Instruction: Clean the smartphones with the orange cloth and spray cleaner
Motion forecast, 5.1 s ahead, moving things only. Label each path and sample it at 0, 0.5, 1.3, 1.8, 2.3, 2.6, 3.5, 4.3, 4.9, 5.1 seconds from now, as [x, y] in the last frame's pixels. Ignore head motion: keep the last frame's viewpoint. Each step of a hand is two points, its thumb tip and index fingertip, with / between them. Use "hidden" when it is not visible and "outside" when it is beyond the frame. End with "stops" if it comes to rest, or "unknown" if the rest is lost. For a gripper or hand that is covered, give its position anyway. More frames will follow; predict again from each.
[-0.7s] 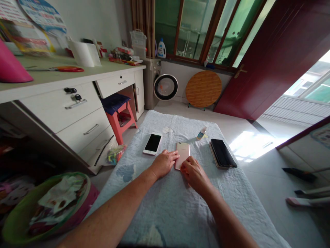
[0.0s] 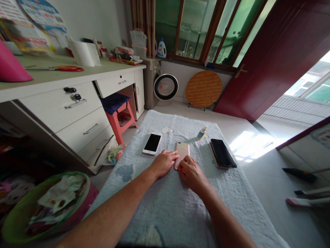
orange cloth: [183, 170] [187, 171] [192, 174] [186, 148] [183, 163] hidden hidden [180, 160] [178, 148] [178, 148]
left hand: [173, 162]/[180, 156] [174, 161]/[180, 157] [173, 165]/[180, 157] [174, 166]/[181, 157] [179, 171]/[179, 150] [179, 170]/[178, 145] [175, 169]/[177, 143] [177, 170]/[178, 152] [180, 172]/[182, 157] [181, 172]/[181, 158]
right hand: [181, 168]/[180, 171] [178, 167]/[176, 169] [188, 167]/[188, 168] [187, 146]/[185, 148] [180, 157]/[179, 161] [177, 152]/[176, 154] [175, 167]/[173, 171] [180, 159]/[177, 162] [178, 144]/[175, 146] [177, 142]/[176, 144]

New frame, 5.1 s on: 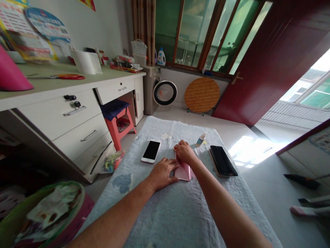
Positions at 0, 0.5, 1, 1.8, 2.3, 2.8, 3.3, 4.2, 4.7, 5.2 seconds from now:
orange cloth: [177, 156] [188, 154] [190, 166] [194, 195] [185, 165] [187, 159] [191, 181] [199, 167] [209, 173] [209, 173]
left hand: [180, 181]/[181, 167] [178, 181]/[180, 167] [178, 181]/[180, 167] [179, 180]/[180, 166] [179, 181]/[180, 167] [178, 181]/[180, 167] [179, 180]/[180, 167] [178, 179]/[179, 166] [175, 169]/[178, 164] [179, 172]/[180, 169]
right hand: [177, 149]/[175, 151] [188, 150]/[186, 152] [191, 160]/[189, 163] [189, 179]/[187, 182] [184, 158]/[181, 159] [187, 151]/[184, 153] [189, 171]/[185, 171] [199, 165]/[199, 171] [189, 169]/[186, 171] [188, 169]/[188, 161]

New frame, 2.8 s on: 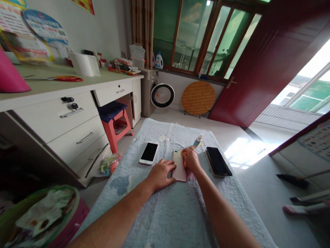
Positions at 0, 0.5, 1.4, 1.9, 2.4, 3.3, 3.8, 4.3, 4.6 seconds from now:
orange cloth: [184, 161] [188, 181] [196, 168] [205, 173] stops
left hand: [176, 182]/[177, 168] [176, 181]/[177, 168] [176, 180]/[176, 167] [173, 171]/[175, 165] [177, 173]/[177, 170] [178, 166]/[176, 160] [174, 168]/[175, 161] [177, 172]/[180, 169] [175, 171]/[179, 166]
right hand: [184, 153]/[181, 154] [186, 172]/[182, 172] [196, 166]/[196, 172] [186, 170]/[183, 172] [185, 170]/[185, 162] [179, 173]/[177, 163] [187, 168]/[185, 163] [185, 170]/[184, 162] [180, 173]/[186, 161]

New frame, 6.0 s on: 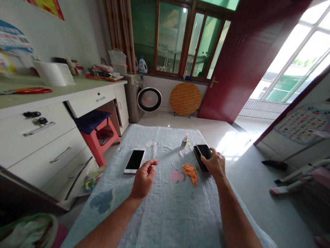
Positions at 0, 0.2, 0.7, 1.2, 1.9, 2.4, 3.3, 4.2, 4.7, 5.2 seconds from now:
orange cloth: [191, 173] [191, 173] [191, 173] [187, 171] [183, 169] [184, 169] [182, 176] [178, 169] stops
white smartphone: [135, 160] [135, 160] [135, 160] [135, 160] [137, 160] [137, 159] [155, 165] [161, 173] stops
left hand: [155, 167]/[157, 162] [155, 167]/[157, 162] [155, 167]/[158, 163] [147, 163]/[150, 158] [141, 164]/[132, 155] [138, 163]/[132, 154] [155, 171]/[153, 159] [165, 179]/[161, 165] [165, 192]/[162, 166] [165, 190]/[163, 167]
right hand: [203, 155]/[210, 149] [201, 156]/[208, 150] [200, 156]/[208, 150] [182, 164]/[181, 160] [186, 173]/[182, 168] [188, 169]/[184, 164] [180, 169]/[180, 168] [181, 169]/[181, 171] [178, 168]/[177, 165] [176, 168]/[177, 170]

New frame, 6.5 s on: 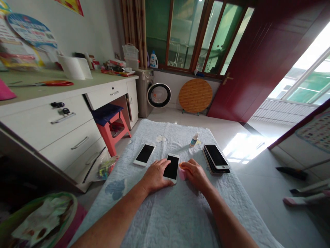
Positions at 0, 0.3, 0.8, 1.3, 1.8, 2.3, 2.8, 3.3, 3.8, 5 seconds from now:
orange cloth: [181, 167] [177, 162] [176, 164] [170, 170] [177, 162] [174, 173] [170, 175] [177, 178] [174, 169] [170, 157]
left hand: [173, 184]/[172, 162] [175, 183]/[175, 162] [174, 182]/[175, 162] [175, 182]/[173, 161] [175, 183]/[175, 162] [175, 182]/[174, 160] [176, 182]/[174, 161] [178, 184]/[174, 160] [177, 183]/[175, 161] [180, 183]/[174, 161]
right hand: [185, 168]/[180, 168] [181, 167]/[176, 164] [176, 167]/[172, 167] [173, 176]/[168, 178] [181, 165]/[175, 164] [179, 175]/[174, 177] [173, 176]/[170, 179] [180, 178]/[177, 181] [178, 171]/[173, 172] [173, 156]/[170, 158]

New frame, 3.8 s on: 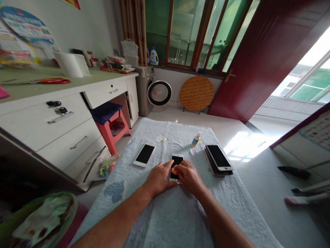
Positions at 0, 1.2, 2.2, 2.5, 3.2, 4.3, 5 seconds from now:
orange cloth: [175, 170] [170, 158] [177, 161] [180, 156] [178, 155] stops
right hand: [180, 173]/[174, 174] [173, 157]/[171, 159] [182, 162]/[177, 162] [183, 156]/[179, 156] [181, 155]/[178, 155] stops

